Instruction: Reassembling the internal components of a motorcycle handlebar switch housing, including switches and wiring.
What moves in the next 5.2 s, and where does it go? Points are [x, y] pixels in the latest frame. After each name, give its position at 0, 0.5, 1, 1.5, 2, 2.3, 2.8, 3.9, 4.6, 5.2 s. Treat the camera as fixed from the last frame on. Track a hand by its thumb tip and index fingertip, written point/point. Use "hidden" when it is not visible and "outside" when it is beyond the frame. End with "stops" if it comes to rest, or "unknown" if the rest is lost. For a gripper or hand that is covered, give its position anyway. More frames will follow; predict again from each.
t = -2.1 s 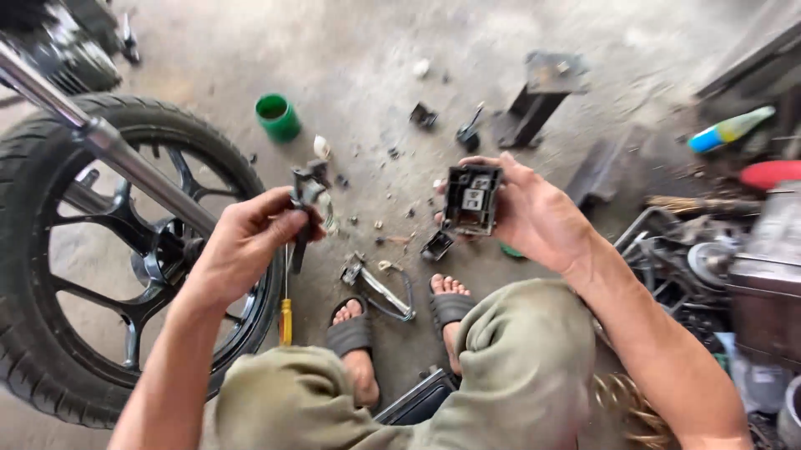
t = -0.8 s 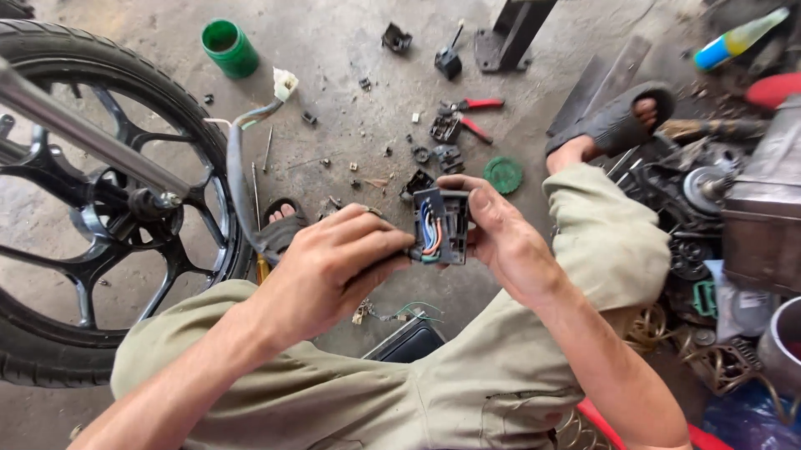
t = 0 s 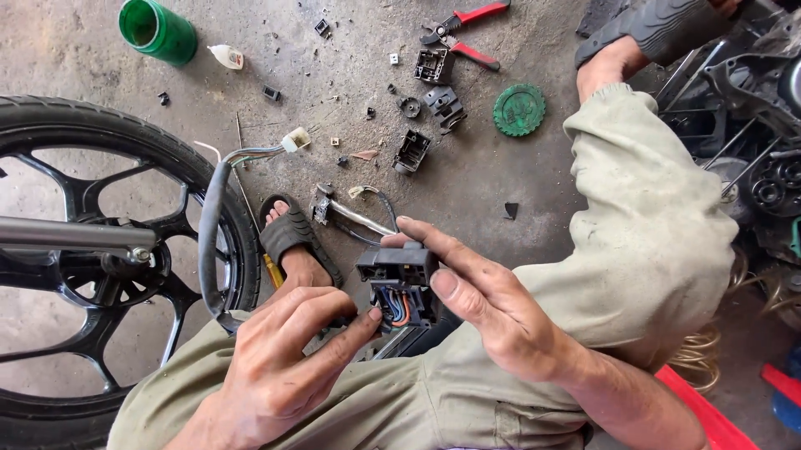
black handlebar switch housing: [399, 278] [388, 288] [387, 285] [390, 280] [389, 282] [391, 286] [387, 281] [394, 278] [378, 283] [377, 290]
switch insert with sleeved cable and white connector: [208, 275] [189, 291] [176, 306] [189, 304] [178, 304] [187, 311] [180, 316] [171, 323] [179, 327] [179, 336]
left hand: [353, 334]/[374, 314] [334, 361]/[368, 324] [354, 345]/[370, 320] [354, 346]/[372, 315] [364, 342]/[373, 320] [360, 345]/[374, 325] [350, 346]/[379, 306] [380, 349]/[392, 313] [364, 340]/[375, 318] [354, 364]/[368, 338]
right hand: [442, 280]/[402, 225] [429, 294]/[392, 235] [419, 306]/[389, 231] [427, 301]/[393, 225] [425, 304]/[394, 226] [426, 316]/[392, 232] [421, 311]/[393, 226] [405, 321]/[392, 230] [412, 320]/[380, 231] [413, 327]/[375, 247]

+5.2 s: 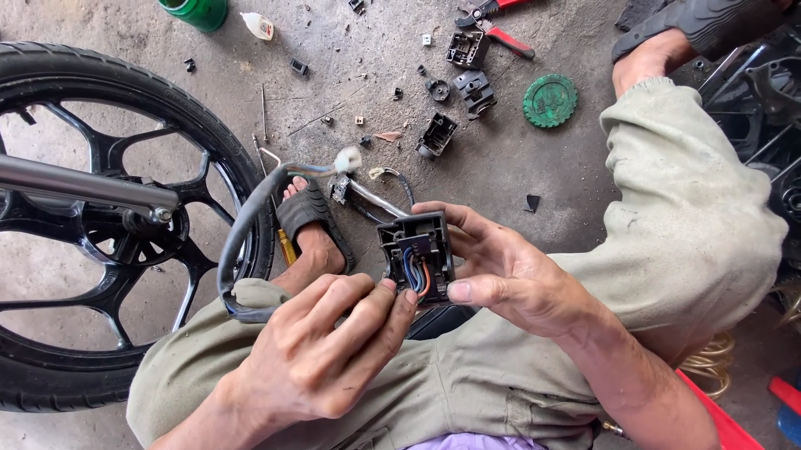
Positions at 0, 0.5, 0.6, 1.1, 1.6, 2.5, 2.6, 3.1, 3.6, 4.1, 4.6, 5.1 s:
black handlebar switch housing: [417, 255] [418, 252] [419, 253] [416, 262] [420, 261] [438, 263] [438, 263] [429, 278] [415, 257] [402, 285] [391, 250] [424, 234]
switch insert with sleeved cable and white connector: [225, 278] [221, 287] [233, 280] [219, 287] [234, 265] [245, 280] [264, 268] [278, 272] [302, 250] [281, 264] [289, 236] [285, 251]
left hand: [394, 322]/[409, 299] [399, 347]/[422, 298] [393, 343]/[420, 298] [397, 352]/[421, 314] [402, 343]/[418, 312] [415, 351]/[421, 327] [407, 302]/[376, 227] [406, 296]/[421, 245] [405, 284]/[384, 197] [406, 312]/[393, 225] [406, 288]/[376, 207] [395, 288]/[381, 184]
right hand: [455, 292]/[414, 214] [460, 290]/[420, 204] [457, 296]/[423, 202] [451, 306]/[419, 209] [430, 294]/[426, 223] [430, 290]/[439, 232] [431, 287]/[440, 231] [424, 297]/[438, 256] [458, 275]/[421, 210] [443, 304]/[417, 241] [434, 279]/[429, 185] [450, 257]/[445, 203]

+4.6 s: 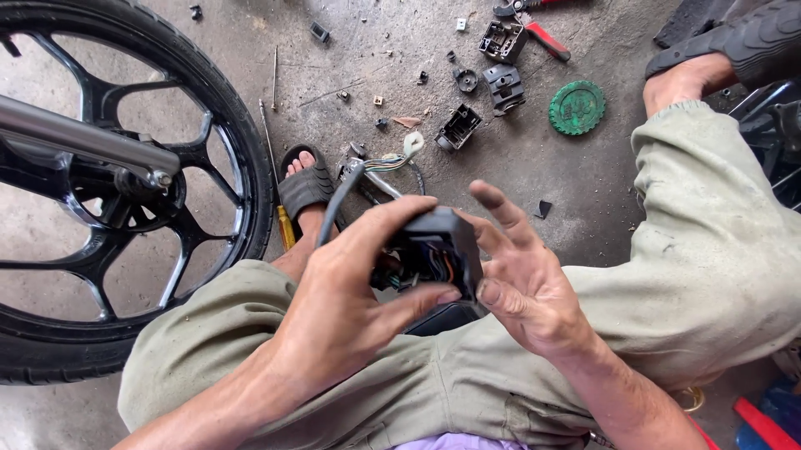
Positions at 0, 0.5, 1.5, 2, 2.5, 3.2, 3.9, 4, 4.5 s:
black handlebar switch housing: [437, 252] [463, 236] [482, 246] [459, 263] [440, 252] [431, 374] [434, 260] [433, 261] [429, 270]
switch insert with sleeved cable and white connector: [328, 225] [313, 239] [317, 278] [320, 262] [383, 205] [391, 166] [425, 392] stops
left hand: [453, 296]/[430, 205] [444, 296]/[437, 181] [463, 309]/[458, 229] [458, 286]/[465, 215] [433, 268]/[427, 226] [414, 387]/[422, 311] [429, 299]/[433, 214] [431, 288]/[434, 217] [424, 289]/[429, 230]
right hand: [484, 289]/[478, 185] [491, 264]/[486, 205] [480, 272]/[490, 204] [455, 284]/[482, 228] [463, 301]/[476, 213] [473, 374]/[491, 368] [464, 284]/[461, 234] [464, 281]/[455, 236] [464, 285]/[456, 243]

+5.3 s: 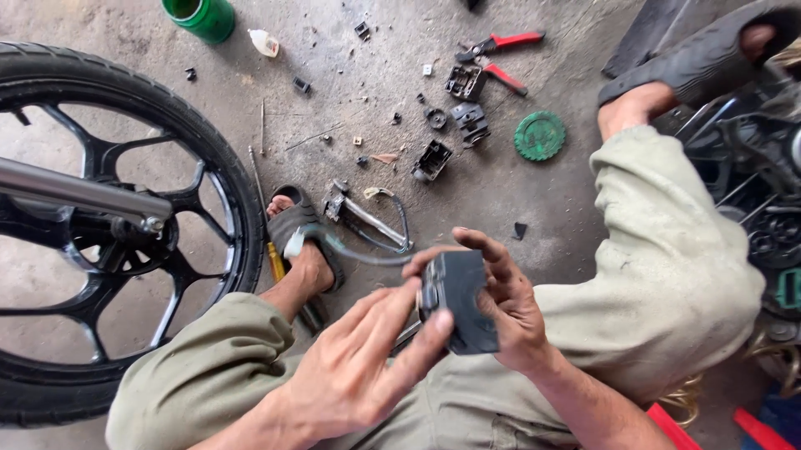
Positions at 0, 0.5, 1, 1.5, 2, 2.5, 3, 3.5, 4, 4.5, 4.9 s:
black handlebar switch housing: [459, 300] [463, 296] [450, 268] [445, 257] [448, 256] [443, 257] [453, 251] [432, 260] [451, 252] [450, 253] [465, 216]
switch insert with sleeved cable and white connector: [376, 260] [281, 368] [395, 379] [394, 373] [402, 371] [408, 366] [410, 337] [399, 328] [401, 305] [409, 317] [449, 310]
left hand: [434, 352]/[442, 320] [414, 319]/[395, 254] [426, 313]/[388, 251] [441, 297]/[399, 240] [443, 296]/[401, 243] [437, 298]/[397, 244] [421, 284]/[411, 243] [401, 268]/[406, 246] [434, 323]/[414, 230] [424, 296]/[406, 230] [426, 280]/[408, 247]
right hand: [480, 297]/[458, 234] [476, 270]/[445, 258] [453, 318]/[471, 257] [451, 301]/[455, 253] [455, 303]/[459, 252] [453, 300]/[452, 257] [461, 289]/[455, 234] [444, 300]/[440, 248] [457, 294]/[457, 233] [446, 296]/[461, 242] [437, 255]/[483, 222]

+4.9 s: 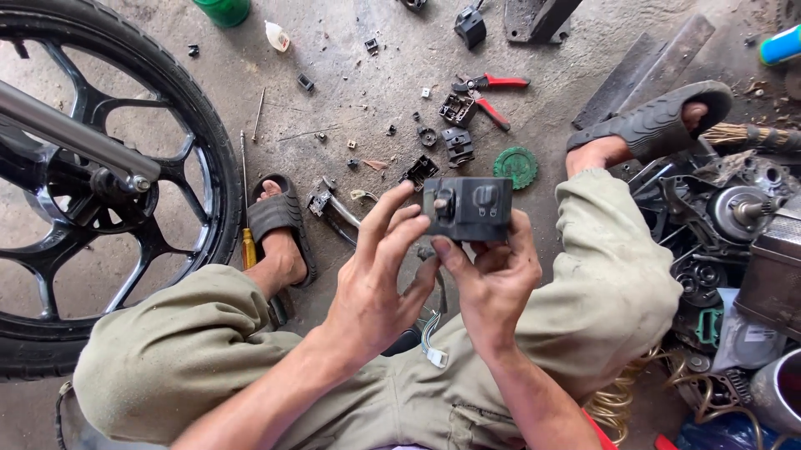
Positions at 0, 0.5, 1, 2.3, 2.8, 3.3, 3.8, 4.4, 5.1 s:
black handlebar switch housing: [467, 209] [428, 191] [442, 236] [429, 249] [458, 243] [522, 161] [403, 171] [390, 199] [380, 177]
switch insert with sleeved cable and white connector: [442, 290] [405, 271] [328, 305] [323, 274] [372, 288] [421, 198] [342, 206] [329, 227] [323, 207]
left hand: [427, 259]/[422, 222] [423, 204]/[410, 163] [433, 244]/[432, 228] [423, 260]/[422, 230] [452, 271]/[434, 235] [43, 242]/[69, 198] [318, 95]/[316, 89] [309, 80]/[306, 76] [313, 133]/[313, 133]
right hand: [438, 239]/[480, 216] [492, 223]/[539, 168] [449, 236]/[455, 212] [437, 251]/[447, 221] [466, 244]/[467, 221] [527, 154]/[531, 134] [406, 164]/[402, 159] [395, 192]/[393, 187] [379, 167]/[381, 166]

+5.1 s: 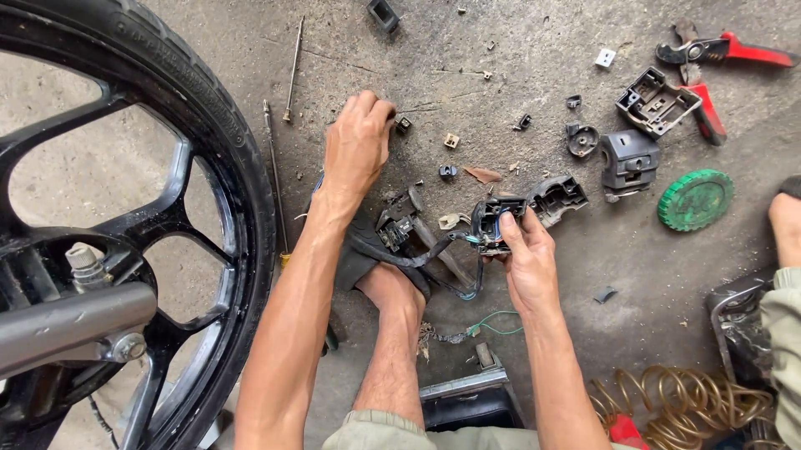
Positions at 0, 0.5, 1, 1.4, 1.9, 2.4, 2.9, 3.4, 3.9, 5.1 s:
black handlebar switch housing: [501, 225] [495, 242] [493, 256] [480, 257] [469, 255] [456, 255] [447, 252] [437, 251] [439, 237] [443, 254]
switch insert with sleeved cable and white connector: [407, 261] [418, 259] [359, 242] [375, 236] [375, 236] [370, 235] [368, 235] [361, 236] [343, 229] [331, 226]
small metal screw: hidden [406, 220] [464, 263] hidden hidden hidden hidden hidden hidden hidden
left hand: [390, 119]/[390, 118] [401, 218]/[412, 217] [466, 268]/[467, 261] [465, 261]/[464, 257] [462, 258]/[459, 256] [444, 252]/[440, 255] [433, 250]/[427, 256] [419, 250]/[421, 252] [413, 238]/[417, 239] [392, 246]/[387, 246]
right hand: [504, 212]/[501, 199] [499, 234]/[510, 207] [498, 249]/[513, 220] [483, 259]/[508, 228] [475, 259]/[498, 228] [461, 258]/[486, 227] [453, 255]/[476, 224] [440, 256]/[468, 224] [440, 249]/[457, 215] [455, 281]/[466, 240]

